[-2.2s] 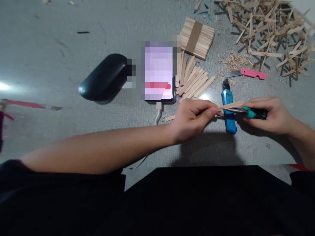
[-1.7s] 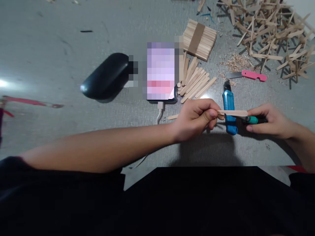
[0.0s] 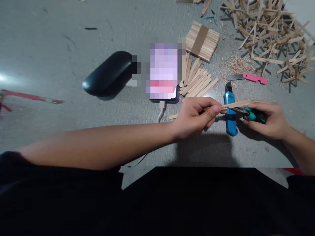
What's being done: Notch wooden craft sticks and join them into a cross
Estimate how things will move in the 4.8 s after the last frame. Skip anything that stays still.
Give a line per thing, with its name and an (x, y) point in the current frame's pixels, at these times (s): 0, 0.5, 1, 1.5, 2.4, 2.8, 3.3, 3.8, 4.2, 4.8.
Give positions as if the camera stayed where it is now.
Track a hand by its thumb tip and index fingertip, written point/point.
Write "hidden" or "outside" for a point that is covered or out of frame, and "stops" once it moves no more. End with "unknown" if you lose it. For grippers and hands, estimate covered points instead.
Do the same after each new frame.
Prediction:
wooden craft stick: (233, 105) (234, 109) (229, 101) (228, 102) (217, 112) (229, 115) (224, 119) (221, 120) (222, 122) (224, 135)
green-handled needle-nose pliers: (248, 113) (247, 115) (246, 113) (244, 114) (242, 116) (245, 114) (243, 118) (242, 119) (244, 120) (246, 123)
left hand: (230, 109)/(223, 116) (229, 111)/(222, 120) (229, 111)/(222, 117) (231, 116)/(223, 120) (222, 98)/(218, 104) (229, 97)/(216, 102) (230, 102)/(214, 106) (225, 103)/(210, 106) (226, 105)/(211, 109) (233, 120)/(217, 121)

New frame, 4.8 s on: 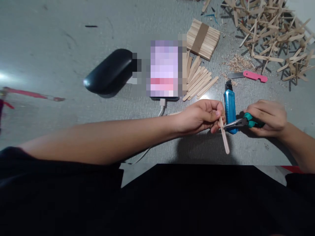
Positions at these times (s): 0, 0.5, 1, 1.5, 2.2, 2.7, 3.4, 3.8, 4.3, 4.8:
wooden craft stick: (223, 132) (238, 101) (238, 102) (229, 109) (230, 109) (227, 115) (222, 115) (223, 113) (226, 127) (229, 119)
green-handled needle-nose pliers: (246, 121) (256, 107) (253, 107) (247, 109) (246, 110) (246, 112) (242, 116) (244, 114) (246, 119) (253, 108)
left hand: (233, 117)/(217, 119) (232, 113)/(217, 114) (231, 109)/(221, 109) (227, 100)/(217, 101) (226, 100)/(217, 101) (221, 103)/(217, 104) (217, 107)/(215, 110) (215, 103)/(217, 112) (232, 115)/(217, 119) unknown
right hand: (244, 124)/(241, 117) (252, 110)/(252, 104) (247, 110)/(246, 102) (245, 115)/(241, 108) (244, 116)/(241, 109) (245, 118)/(240, 112) (243, 121)/(237, 116) (245, 119)/(240, 115) (243, 122)/(242, 118) (252, 110)/(252, 105)

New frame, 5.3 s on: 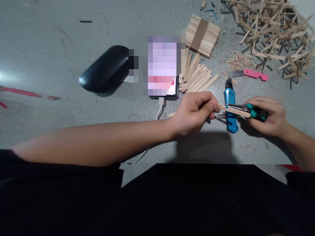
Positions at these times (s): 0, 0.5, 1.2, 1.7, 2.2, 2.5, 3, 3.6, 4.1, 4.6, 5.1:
wooden craft stick: (232, 110) (230, 119) (225, 119) (224, 118) (225, 108) (232, 112) (232, 114) (228, 121) (225, 118) (228, 116) (221, 105)
green-handled needle-nose pliers: (248, 110) (246, 115) (243, 119) (244, 120) (257, 105) (248, 109) (247, 113) (245, 117) (243, 119) (248, 117) (261, 110)
left hand: (223, 104)/(214, 114) (217, 107)/(215, 117) (213, 107)/(214, 116) (215, 107)/(213, 115) (224, 103)/(212, 110) (229, 101)/(213, 111) (228, 106)/(215, 113) (218, 111)/(215, 118) (215, 108)/(215, 116) (224, 105)/(216, 112) (221, 93)/(210, 107)
right hand: (247, 117)/(242, 111) (246, 122)/(239, 117) (245, 125)/(238, 121) (245, 125)/(240, 123) (252, 111)/(251, 107) (247, 115)/(244, 109) (247, 120)/(239, 114) (246, 125)/(236, 119) (246, 125)/(240, 123) (246, 121)/(245, 117) (255, 112)/(254, 107)

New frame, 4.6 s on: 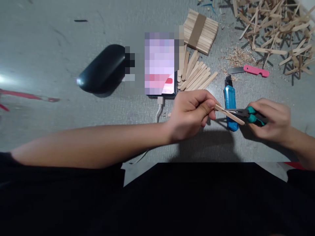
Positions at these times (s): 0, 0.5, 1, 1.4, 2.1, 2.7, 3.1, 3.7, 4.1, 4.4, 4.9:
wooden craft stick: (228, 114) (220, 103) (227, 94) (228, 109) (229, 96) (228, 93) (226, 91) (220, 108) (215, 108) (224, 107) (227, 109)
green-handled needle-nose pliers: (248, 115) (262, 107) (248, 107) (247, 122) (249, 106) (247, 107) (246, 106) (241, 116) (245, 107) (243, 107) (244, 112)
left hand: (223, 103)/(216, 110) (220, 91)/(209, 105) (217, 86)/(214, 99) (219, 105)/(223, 103) (221, 105)/(217, 94) (221, 106)/(216, 93) (222, 110)/(217, 84) (222, 116)/(224, 97) (214, 89)/(211, 92) (217, 89)/(209, 87) (219, 94)/(210, 90)
right hand: (246, 119)/(246, 115) (256, 110)/(255, 104) (245, 113)/(242, 100) (242, 125)/(237, 116) (242, 113)/(241, 98) (241, 113)/(242, 97) (241, 114)/(241, 99) (242, 121)/(235, 113) (243, 115)/(238, 104) (241, 116)/(236, 104) (240, 119)/(236, 108)

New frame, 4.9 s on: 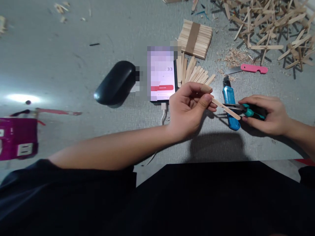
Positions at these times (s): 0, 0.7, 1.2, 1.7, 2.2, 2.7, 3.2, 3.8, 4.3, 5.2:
wooden craft stick: (225, 109) (231, 108) (233, 118) (229, 115) (228, 110) (226, 108) (228, 108) (230, 113) (229, 112) (228, 108)
green-handled needle-nose pliers: (245, 110) (249, 115) (249, 115) (249, 115) (248, 113) (250, 109) (247, 109) (248, 113) (247, 116) (248, 110)
left hand: (215, 95)/(208, 92) (223, 107)/(212, 110) (229, 115)/(213, 115) (218, 113)/(212, 115) (220, 104)/(210, 113) (214, 99)/(207, 112) (218, 101)/(210, 112) (220, 105)/(212, 116) (219, 107)/(213, 118) (221, 99)/(210, 112)
right hand: (241, 117)/(236, 107) (242, 124)/(234, 112) (246, 127)/(235, 117) (245, 125)/(237, 119) (249, 120)/(241, 116) (250, 110)/(245, 101) (247, 116)/(236, 107) (246, 121)/(235, 112) (244, 124)/(236, 114) (249, 115)/(240, 109)

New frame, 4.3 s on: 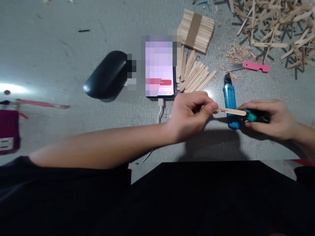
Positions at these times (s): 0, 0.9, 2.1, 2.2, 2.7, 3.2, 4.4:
wooden craft stick: (230, 111) (228, 106) (230, 112) (229, 113) (229, 109) (227, 111) (248, 142)
green-handled needle-nose pliers: (248, 115) (248, 110) (248, 114) (247, 115) (248, 113) (253, 111) (251, 89)
left hand: (220, 105)/(213, 117) (222, 97)/(209, 110) (217, 105)/(213, 116) (217, 106)/(213, 117) (223, 102)/(212, 113) (231, 102)/(212, 114) (220, 150)/(222, 152)
right hand: (244, 124)/(236, 113) (249, 115)/(240, 108) (245, 121)/(235, 112) (245, 121)/(235, 112) (244, 121)/(236, 116) (247, 117)/(241, 111) (248, 95)/(249, 83)

